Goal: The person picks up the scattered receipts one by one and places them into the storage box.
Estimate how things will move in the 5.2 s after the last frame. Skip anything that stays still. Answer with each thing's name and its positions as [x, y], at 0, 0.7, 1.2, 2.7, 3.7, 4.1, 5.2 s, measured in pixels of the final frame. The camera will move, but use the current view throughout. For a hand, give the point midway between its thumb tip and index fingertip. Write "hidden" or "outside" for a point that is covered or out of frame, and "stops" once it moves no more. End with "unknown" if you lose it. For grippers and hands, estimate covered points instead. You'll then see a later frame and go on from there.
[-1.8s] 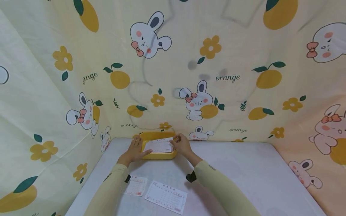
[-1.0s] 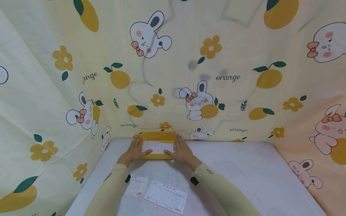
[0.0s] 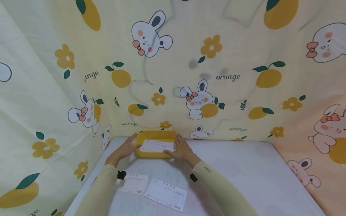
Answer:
white receipt with red print: [131, 183] [131, 183] [131, 183] [131, 183] [130, 181] [130, 175] [141, 144]
left hand: [143, 138] [130, 158] [125, 168] [123, 176] [123, 169] [123, 164] [129, 140]

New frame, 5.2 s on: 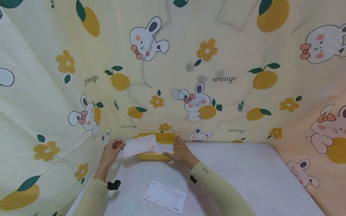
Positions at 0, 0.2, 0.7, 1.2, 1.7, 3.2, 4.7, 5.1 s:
white receipt with red print: [139, 145] [143, 143] [150, 144] [154, 144] [156, 146] stops
left hand: [128, 142] [132, 140] [139, 138] [144, 138] [147, 139] [147, 156] [156, 183] [156, 183]

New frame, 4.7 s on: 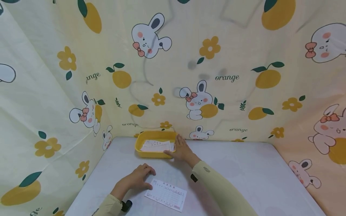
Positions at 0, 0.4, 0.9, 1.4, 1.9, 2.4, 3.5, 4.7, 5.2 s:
white receipt with printed grid: [166, 194] [166, 194] [166, 193] [165, 192] [163, 188] [159, 182] [141, 165] [143, 143] [149, 141]
left hand: [157, 181] [157, 182] [157, 182] [156, 183] [154, 177] [148, 171] [130, 159] [131, 141] [138, 140]

